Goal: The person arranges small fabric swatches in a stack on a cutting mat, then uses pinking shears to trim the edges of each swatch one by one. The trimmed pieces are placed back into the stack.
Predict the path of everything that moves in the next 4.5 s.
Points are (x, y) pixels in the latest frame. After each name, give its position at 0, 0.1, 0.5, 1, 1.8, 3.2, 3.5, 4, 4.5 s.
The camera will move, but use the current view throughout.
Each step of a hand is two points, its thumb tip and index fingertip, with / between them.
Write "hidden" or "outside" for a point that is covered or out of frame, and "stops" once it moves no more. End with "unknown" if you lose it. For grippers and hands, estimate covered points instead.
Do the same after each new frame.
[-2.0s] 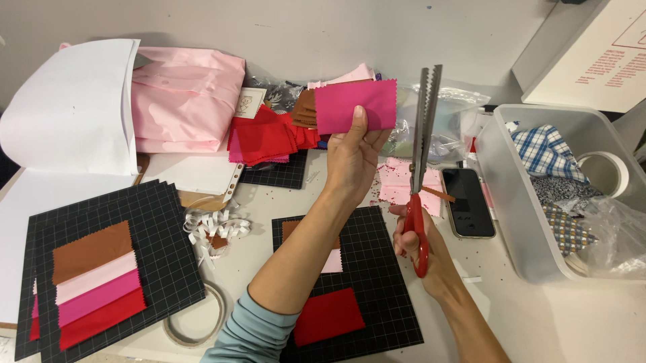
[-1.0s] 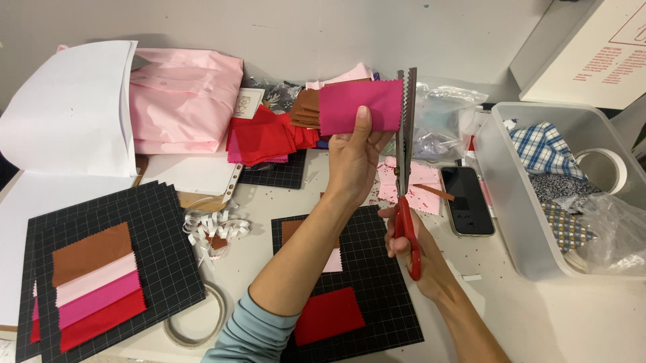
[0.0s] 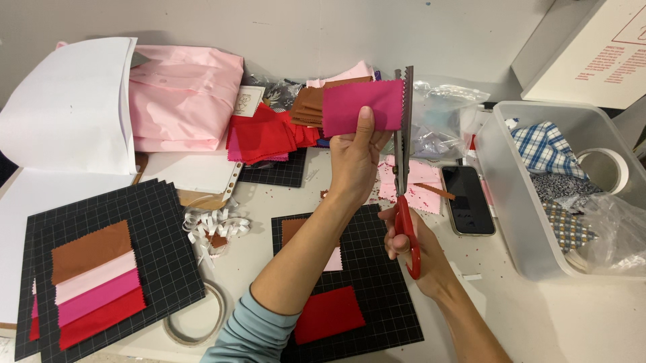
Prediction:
red-handled pinking shears: (402, 180) (402, 180) (401, 181) (399, 181) (399, 180) (399, 182) (400, 185) (394, 190) (391, 192)
magenta fabric swatch: (363, 107) (363, 107) (362, 107) (360, 107) (360, 107) (337, 112) (312, 146) (289, 249) (318, 270)
left hand: (366, 111)/(377, 113) (367, 111)/(378, 111) (365, 111)/(375, 113) (363, 111)/(372, 127) (363, 111)/(368, 133) (332, 111)/(340, 118) (316, 156)/(320, 164) (285, 260)/(276, 226) (314, 285)/(304, 254)
right hand: (393, 235)/(378, 218) (393, 237)/(379, 217) (386, 235)/(380, 221) (386, 235)/(383, 233) (384, 233)/(383, 235) (401, 225)/(378, 215) (400, 222)/(380, 220) (391, 225)/(380, 225) (387, 229)/(377, 229)

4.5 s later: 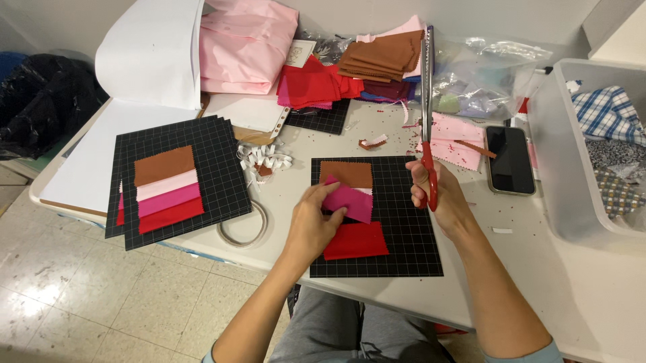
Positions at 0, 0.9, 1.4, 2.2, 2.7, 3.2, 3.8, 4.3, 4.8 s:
red-handled pinking shears: (426, 129) (432, 128) (458, 122) (475, 110) (431, 125) stops
red fabric swatch: (355, 241) (367, 242) (403, 164) (388, 113) (383, 39) (400, 40) (400, 44) (398, 42) (396, 41)
left hand: (343, 209)/(337, 182) (354, 230)/(355, 236) (397, 165)/(405, 168) (395, 114)/(395, 107) (383, 33)/(392, 24) (399, 36)/(412, 32) stops
right hand: (417, 160)/(408, 169) (431, 158)/(414, 168) (426, 170)/(429, 167) (444, 154)/(437, 149) (427, 180)/(405, 160) (438, 178)/(405, 156) (430, 175)/(405, 160) (411, 183)/(407, 167) (413, 185)/(408, 173)

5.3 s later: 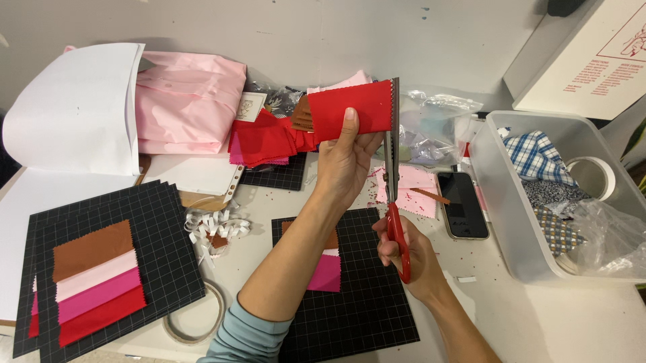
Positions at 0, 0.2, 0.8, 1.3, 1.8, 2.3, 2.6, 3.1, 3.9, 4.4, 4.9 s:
right hand: (380, 246)/(382, 246) (380, 241)/(378, 240) (384, 236)/(377, 238) (379, 240)/(375, 231) (378, 239)/(374, 233) (384, 233)/(384, 222) (400, 244)/(384, 217) (400, 247)/(382, 220) (394, 241)/(381, 223) (392, 239)/(383, 226) (385, 237)/(382, 228)

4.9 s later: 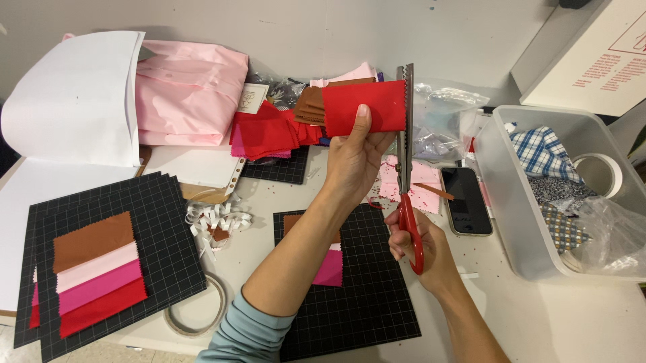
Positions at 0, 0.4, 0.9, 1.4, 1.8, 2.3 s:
red-handled pinking shears: (405, 178) (405, 178) (422, 180) (409, 200) (412, 205) (411, 212)
red fabric swatch: (364, 107) (364, 106) (358, 105) (321, 151) (279, 269) (326, 322)
left hand: (363, 108)/(376, 97) (363, 108)/(375, 97) (357, 104)/(369, 96) (321, 158)/(325, 155) (284, 277)/(257, 249) (328, 347)/(318, 305)
right hand: (390, 233)/(386, 223) (385, 232)/(386, 225) (399, 224)/(411, 215) (414, 245)/(427, 224) (425, 253)/(436, 229) (406, 237)/(404, 229)

